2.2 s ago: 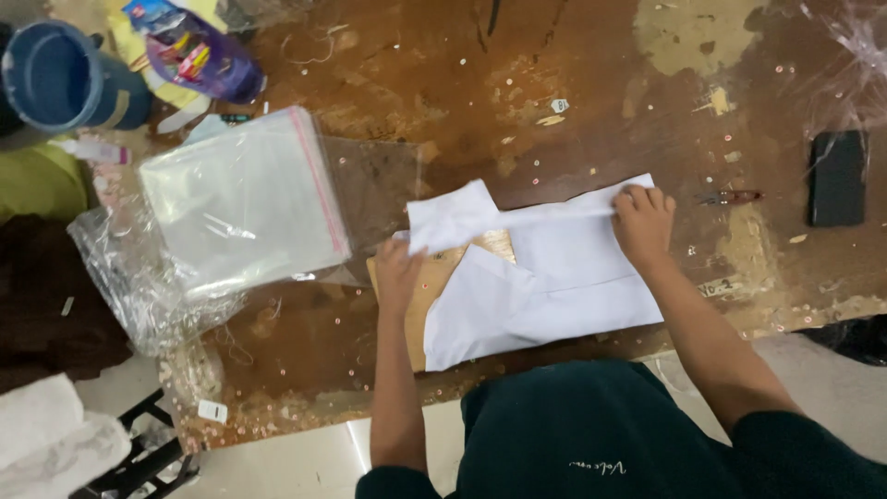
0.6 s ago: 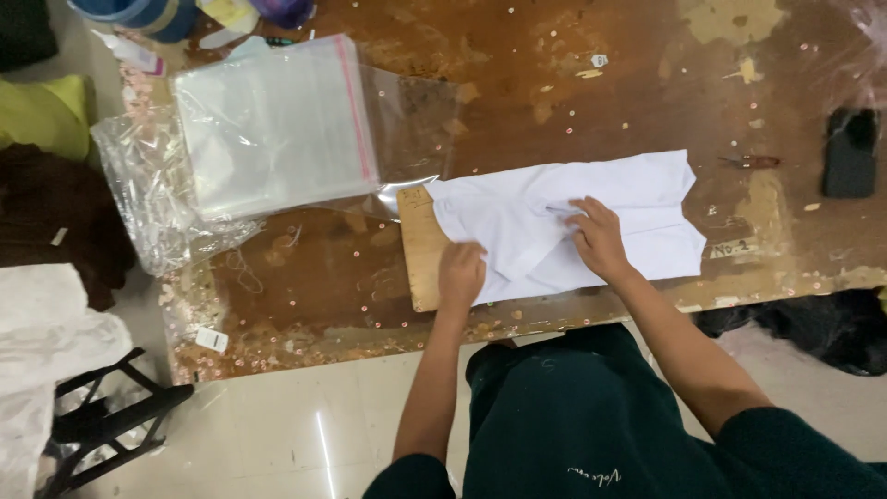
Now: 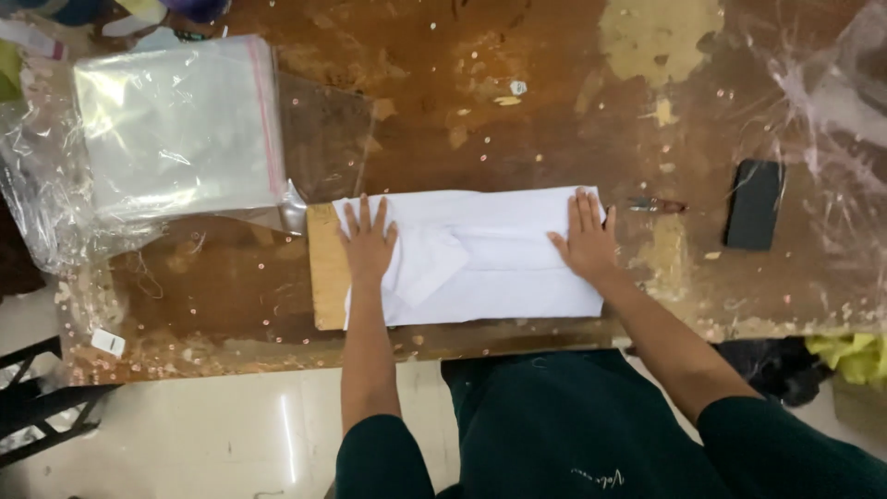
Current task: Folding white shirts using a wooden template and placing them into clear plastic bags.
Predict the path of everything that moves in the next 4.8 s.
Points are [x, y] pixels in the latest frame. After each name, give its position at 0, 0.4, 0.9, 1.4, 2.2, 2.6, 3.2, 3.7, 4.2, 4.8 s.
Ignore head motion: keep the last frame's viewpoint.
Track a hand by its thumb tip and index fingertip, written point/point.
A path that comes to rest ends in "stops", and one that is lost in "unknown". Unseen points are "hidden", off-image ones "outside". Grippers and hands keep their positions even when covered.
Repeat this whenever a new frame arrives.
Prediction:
white collared shirt: [478, 258] [468, 253] [460, 240] [389, 268] [392, 219] [478, 212] [481, 210] [479, 206] [482, 210] [493, 211]
wooden folding board: [330, 266] [330, 266] [330, 266] [330, 266] [355, 199] [506, 286] [515, 287] [501, 294] [496, 298] [521, 286]
left hand: [393, 224]/[384, 198] [536, 296]/[535, 268] [566, 307]/[572, 287] [341, 328]/[349, 320] [331, 295]/[316, 296] [435, 309]/[447, 293] [447, 274]/[436, 268] [444, 275]/[434, 268] [441, 269]/[433, 262] [419, 237]/[419, 230]
right hand: [550, 229]/[572, 197] [564, 216]/[575, 195] [568, 185]/[570, 179] [341, 205]/[345, 198] [423, 177]/[423, 160] [561, 224]/[535, 211] [553, 226]/[564, 209] [555, 232]/[564, 224] [557, 234]/[564, 227] [539, 293]/[533, 291]

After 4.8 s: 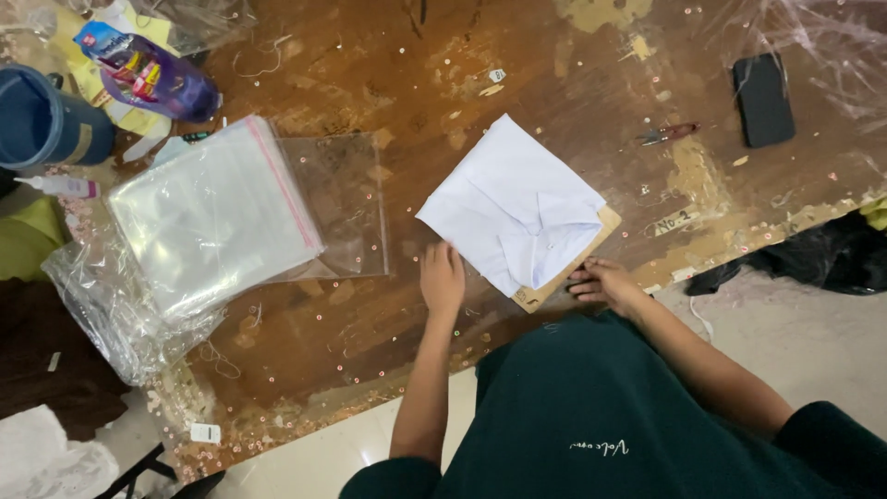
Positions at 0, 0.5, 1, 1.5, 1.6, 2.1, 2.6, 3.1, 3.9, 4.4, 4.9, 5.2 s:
white collared shirt: [511, 204] [511, 204] [511, 204] [515, 203] [513, 201] [514, 204] [516, 210] [517, 215] [514, 231] [521, 241] [524, 236] [533, 242]
wooden folding board: [565, 263] [570, 262] [567, 265] [611, 274] [640, 279] [703, 183] [651, 102] stops
left hand: [457, 250]/[454, 244] [503, 198]/[496, 176] [498, 204]/[488, 180] [509, 205]/[498, 182] [536, 221]/[529, 196] [574, 267]/[586, 248] [585, 293]/[586, 267] [526, 265]/[491, 285] [503, 268]/[468, 256] [505, 283]/[469, 268] [526, 271]/[528, 256] [412, 261]/[387, 244]
right hand: [586, 264]/[579, 265] [581, 262]/[577, 264] [579, 267]/[579, 271] [677, 299]/[671, 300] [714, 306]/[707, 306] [763, 224]/[751, 226] [699, 138]/[714, 137] [555, 188]/[566, 178] [559, 229]/[549, 204] [578, 245]/[561, 218] [531, 243]/[535, 240] [536, 245]/[541, 244]

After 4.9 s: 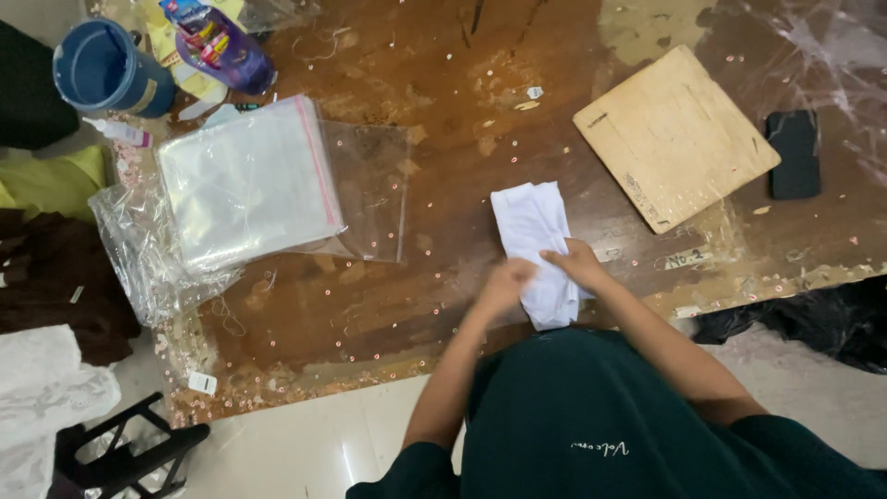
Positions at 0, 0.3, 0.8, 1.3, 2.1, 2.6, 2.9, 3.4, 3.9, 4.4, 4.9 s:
white collared shirt: [536, 249] [544, 257] [612, 264] [643, 281] [533, 242] [514, 189] [512, 228] [521, 242] [521, 235] [508, 233] [519, 215]
clear plastic bag: [360, 191] [364, 191] [450, 250] [447, 246] [503, 223] [521, 206] [513, 231] [523, 237] [521, 233] [509, 235] [520, 216]
left hand: [532, 280]/[537, 267] [425, 253]/[405, 233] [529, 311]/[521, 292] [539, 255]/[529, 231] [577, 279]/[586, 260] [628, 316]/[649, 290] [593, 299]/[594, 265] [498, 287]/[469, 294] [511, 281]/[476, 287] [512, 264]/[477, 252] [528, 300]/[499, 277]
right hand: [542, 256]/[546, 254] [546, 258]/[552, 259] [614, 263]/[621, 271] [647, 287]/[652, 292] [563, 279]/[570, 274] [523, 227]/[532, 218] [544, 249]/[531, 227] [551, 268]/[564, 231] [533, 330]/[517, 310] [566, 273]/[573, 244] [581, 292]/[570, 290]

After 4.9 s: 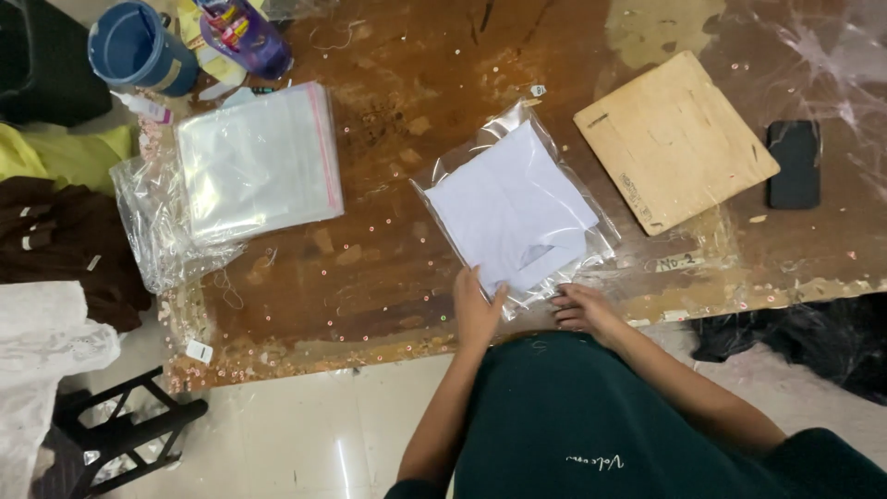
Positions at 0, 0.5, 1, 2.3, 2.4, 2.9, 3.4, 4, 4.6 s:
white collared shirt: [511, 208] [497, 180] [502, 193] [502, 193] [502, 193] [502, 193] [508, 197] [493, 186] [500, 205]
clear plastic bag: [516, 211] [502, 190] [509, 201] [507, 202] [507, 203] [507, 205] [512, 207] [498, 196] [499, 205]
left hand: [510, 287]/[484, 264] [479, 284]/[456, 252] [487, 299]/[486, 293] [472, 282]/[484, 286] [477, 283]/[486, 286] [460, 281]/[468, 290] [477, 281]/[468, 273] [441, 287]/[446, 264] [454, 281]/[452, 282]
right hand: [567, 287]/[557, 285] [562, 264]/[569, 237] [501, 308]/[500, 304] [489, 307]/[492, 300] [491, 308]/[492, 303] [773, 263]/[778, 252] [577, 257]/[588, 225] [600, 251]/[583, 236] [583, 245]/[595, 250]

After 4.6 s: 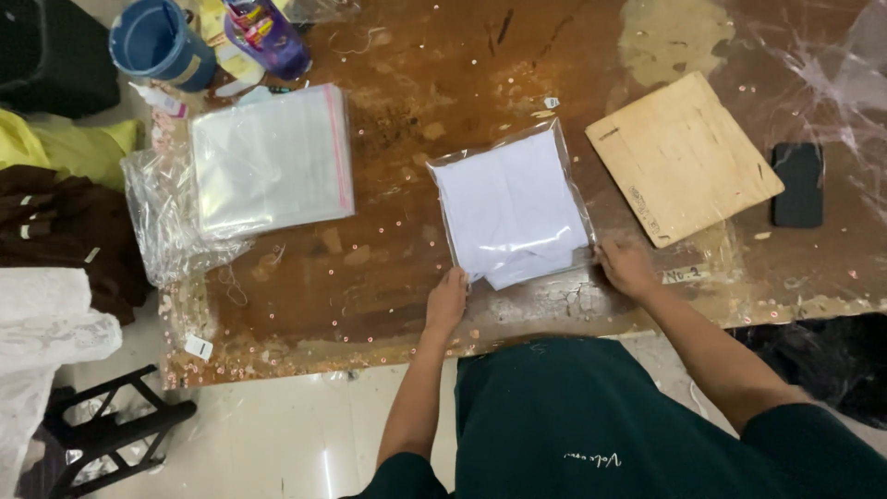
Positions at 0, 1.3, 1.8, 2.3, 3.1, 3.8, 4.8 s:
white collared shirt: [511, 208] [504, 223] [484, 21] hidden hidden hidden hidden
clear plastic bag: [511, 208] [503, 220] [487, 13] hidden hidden hidden hidden
left hand: [463, 281]/[461, 283] [548, 313]/[553, 290] [555, 271]/[568, 262] [557, 281]/[559, 256] [588, 372]/[597, 338] outside outside
right hand: [593, 250]/[604, 256] [557, 215]/[563, 191] [540, 12]/[547, 21] [574, 237]/[572, 236] [586, 352]/[592, 349] outside outside

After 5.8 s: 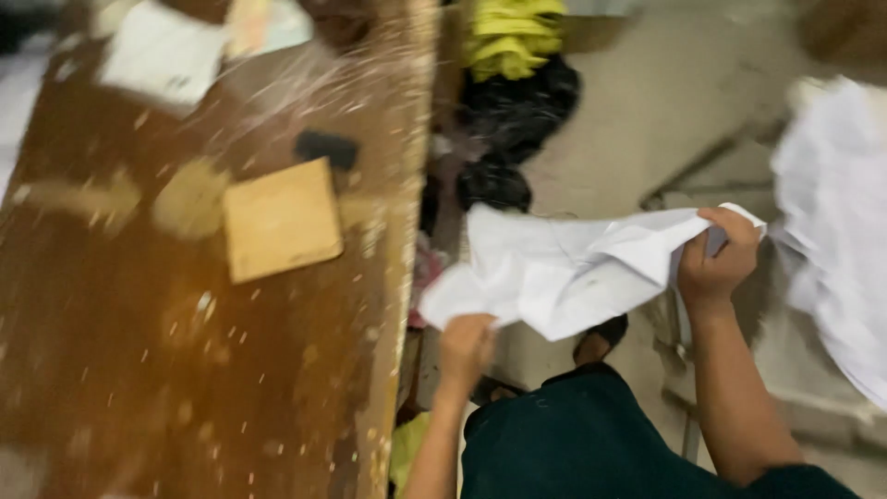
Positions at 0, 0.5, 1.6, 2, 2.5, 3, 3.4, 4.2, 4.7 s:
wooden folding board: [283, 219] [283, 219] [283, 219] [283, 219] [279, 209] [182, 232] [310, 375] [296, 419] [288, 418]
white collared shirt: [582, 270] [351, 313] [306, 344] [292, 342] [299, 345] [299, 345] [299, 345] [299, 345] [313, 335]
left hand: [495, 322]/[495, 316] [369, 423]/[380, 425] [297, 404]/[276, 410] [296, 419]/[279, 426] [331, 432]/[315, 441] [348, 454]/[336, 454] outside outside [383, 456]/[384, 453]
right hand: [708, 224]/[705, 221] [249, 291]/[240, 300] [288, 322]/[280, 308] [279, 182]/[291, 167] [305, 203]/[319, 203] [185, 222]/[172, 220] [291, 342]/[287, 334] [341, 364]/[328, 354] [382, 281]/[404, 270]

